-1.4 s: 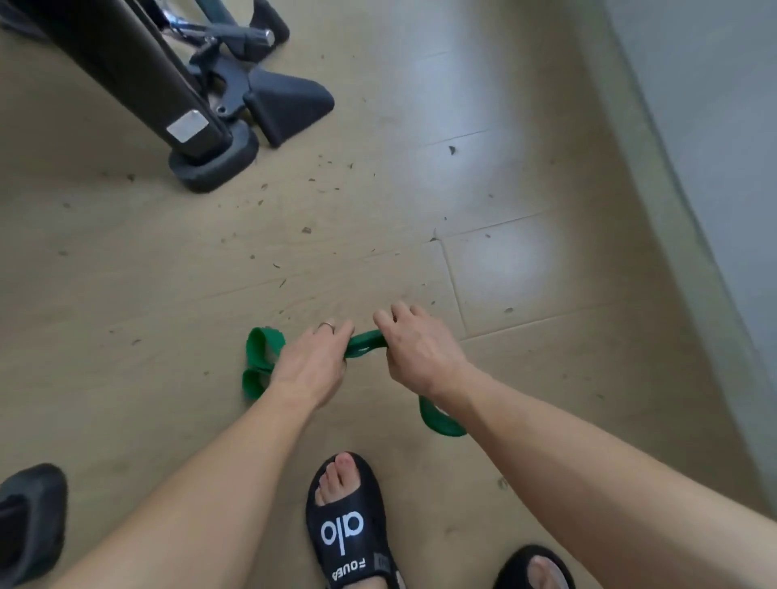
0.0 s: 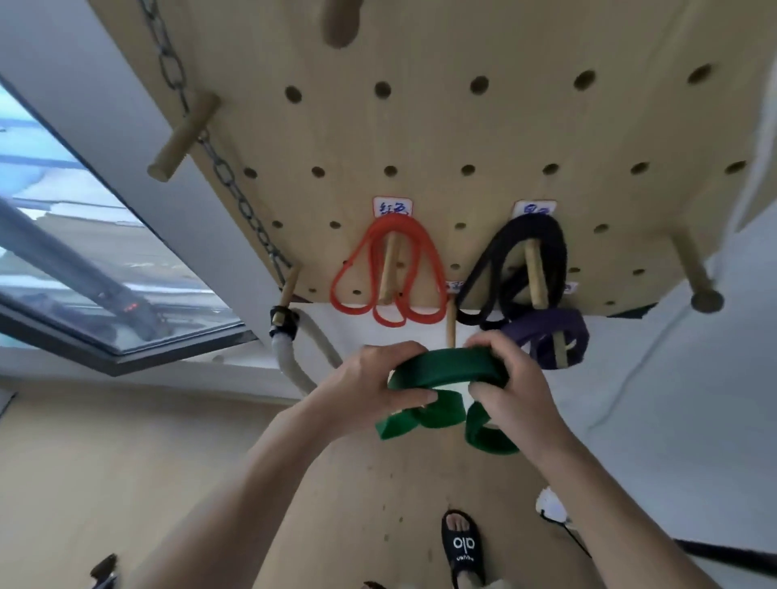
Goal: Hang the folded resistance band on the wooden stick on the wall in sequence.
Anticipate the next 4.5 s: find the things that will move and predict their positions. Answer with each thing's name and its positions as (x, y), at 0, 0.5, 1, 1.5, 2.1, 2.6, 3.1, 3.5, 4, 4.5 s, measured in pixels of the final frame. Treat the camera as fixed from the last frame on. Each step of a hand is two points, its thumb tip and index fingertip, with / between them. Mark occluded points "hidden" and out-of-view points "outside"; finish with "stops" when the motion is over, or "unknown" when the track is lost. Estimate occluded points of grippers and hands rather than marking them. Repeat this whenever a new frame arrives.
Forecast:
green resistance band: (447, 367) (469, 350) (441, 330) (447, 320) (447, 318) (457, 320) (462, 326) (464, 331) stops
left hand: (431, 392)/(429, 373) (453, 367)/(448, 352) (430, 342)/(431, 322) (431, 332)/(433, 314) (430, 329)/(433, 305) (425, 321)/(441, 307) (417, 330)/(456, 322) (432, 315)/(457, 322) (438, 314)/(465, 317) (432, 333)/(462, 316)
right hand: (473, 391)/(460, 361) (491, 376)/(495, 345) (459, 349)/(467, 329) (464, 335)/(486, 318) (464, 335)/(471, 330) (462, 337)/(470, 339) (464, 345)/(469, 342) (451, 364)/(465, 340) (440, 373)/(463, 333) (447, 369)/(471, 333)

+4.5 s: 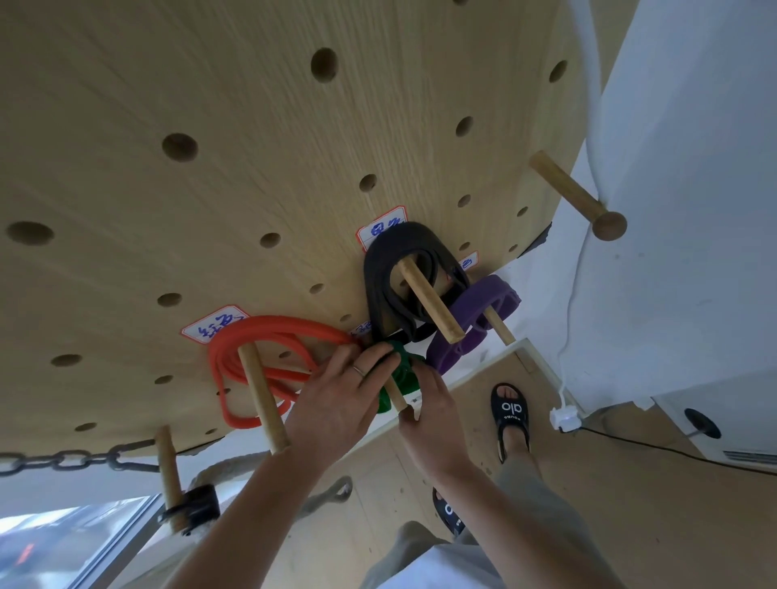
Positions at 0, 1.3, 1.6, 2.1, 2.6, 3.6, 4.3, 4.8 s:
green resistance band: (406, 368) (415, 367) (412, 384) (409, 384) (407, 383) stops
left hand: (370, 391)/(388, 353) (394, 364)/(400, 347) (403, 328)/(387, 350) (395, 345)/(391, 352) (386, 359)/(387, 365) (391, 315)/(368, 321) (396, 304)/(365, 313) (398, 298)/(362, 306)
right hand: (410, 408)/(408, 357) (446, 353)/(441, 355) (417, 335)/(414, 346) (413, 334)/(413, 342) (416, 341)/(411, 347) (418, 356)/(406, 346) (418, 345)/(403, 336) (431, 349)/(419, 344)

